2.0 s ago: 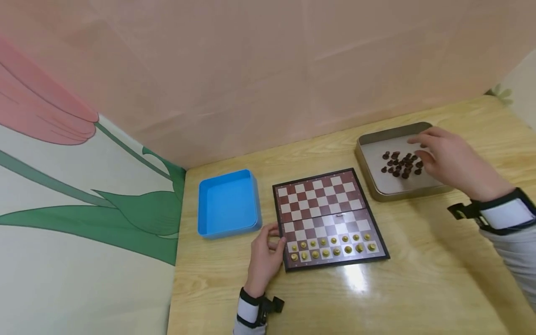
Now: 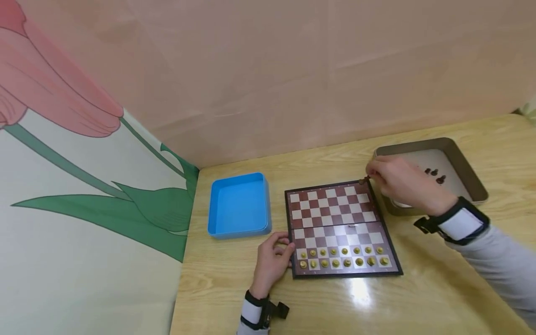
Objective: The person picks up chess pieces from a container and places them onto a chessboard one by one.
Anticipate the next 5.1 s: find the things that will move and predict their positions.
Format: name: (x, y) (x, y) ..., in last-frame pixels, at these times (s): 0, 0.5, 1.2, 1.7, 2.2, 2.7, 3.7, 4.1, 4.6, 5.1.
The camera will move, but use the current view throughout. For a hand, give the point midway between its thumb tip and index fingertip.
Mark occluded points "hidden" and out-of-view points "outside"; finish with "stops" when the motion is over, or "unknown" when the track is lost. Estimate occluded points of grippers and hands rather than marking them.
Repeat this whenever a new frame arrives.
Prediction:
dark brown chess piece: (363, 181) (344, 185) (331, 192) stops
right hand: (385, 177) (359, 182) (345, 188) (343, 190) (343, 190) (344, 188) (404, 165) (424, 161) (438, 167) (441, 172)

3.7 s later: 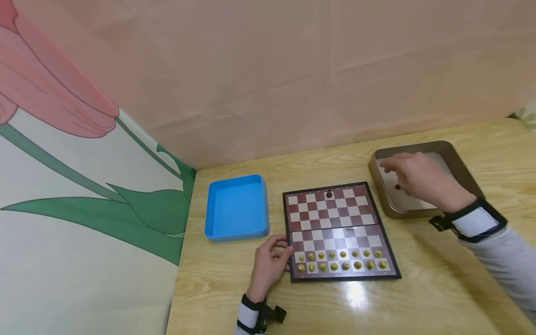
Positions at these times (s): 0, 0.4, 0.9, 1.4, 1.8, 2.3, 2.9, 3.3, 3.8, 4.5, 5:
dark brown chess piece: (426, 176) (426, 176) (426, 176) (426, 176) (423, 177) (423, 175) (408, 167) (393, 167) (362, 172) (334, 183) (322, 187)
right hand: (403, 168) (423, 163) (437, 170) (440, 174) (438, 174) (438, 172) (426, 163) (406, 162) (378, 168) (350, 180) (337, 185)

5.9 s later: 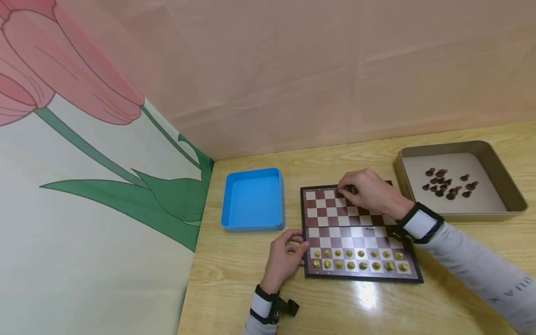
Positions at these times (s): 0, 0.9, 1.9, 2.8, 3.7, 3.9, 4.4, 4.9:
dark brown chess piece: (472, 186) (472, 186) (472, 186) hidden (471, 184) (469, 183) (466, 181) (440, 173)
right hand: (352, 192) (353, 191) (397, 172) (458, 167) (486, 184) (489, 187) (488, 180) (459, 171)

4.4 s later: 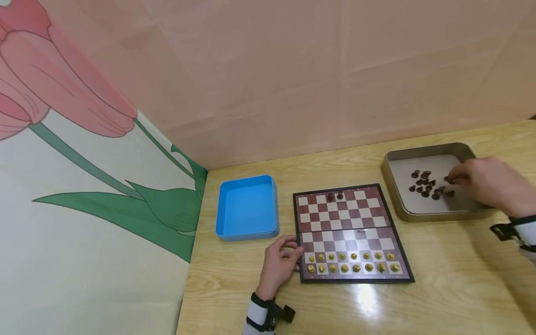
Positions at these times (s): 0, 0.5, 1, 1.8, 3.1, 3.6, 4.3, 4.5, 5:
dark brown chess piece: (450, 181) (424, 174) (400, 176) (364, 186) (349, 195) stops
right hand: (470, 179) (442, 171) (418, 174) (380, 185) (365, 194) (363, 194) (382, 183) (394, 181) (426, 177)

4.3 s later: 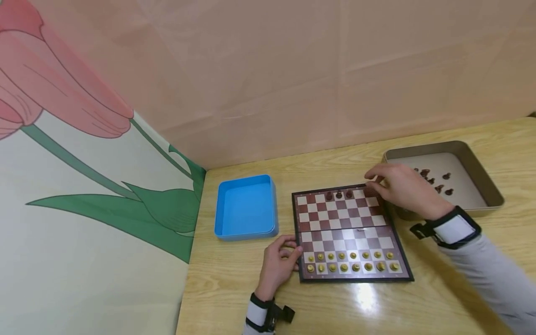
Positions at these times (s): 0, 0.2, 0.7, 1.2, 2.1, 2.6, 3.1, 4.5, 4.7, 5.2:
dark brown chess piece: (439, 188) (439, 188) (439, 188) (439, 188) (436, 189) (436, 189) (428, 185) (368, 186) (364, 187) (361, 192)
right hand: (381, 182) (392, 180) (424, 176) (453, 182) (450, 187) (453, 189) (447, 183) (382, 188) (379, 188) (375, 192)

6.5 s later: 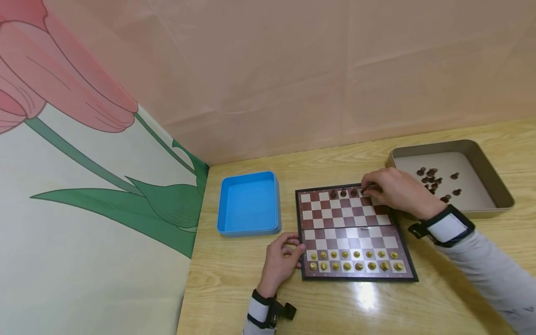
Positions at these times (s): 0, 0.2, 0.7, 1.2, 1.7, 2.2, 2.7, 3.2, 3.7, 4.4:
right hand: (378, 192) (378, 192) (377, 192) (379, 191) (401, 182) (432, 179) (448, 181) (457, 193) (461, 198) (462, 196)

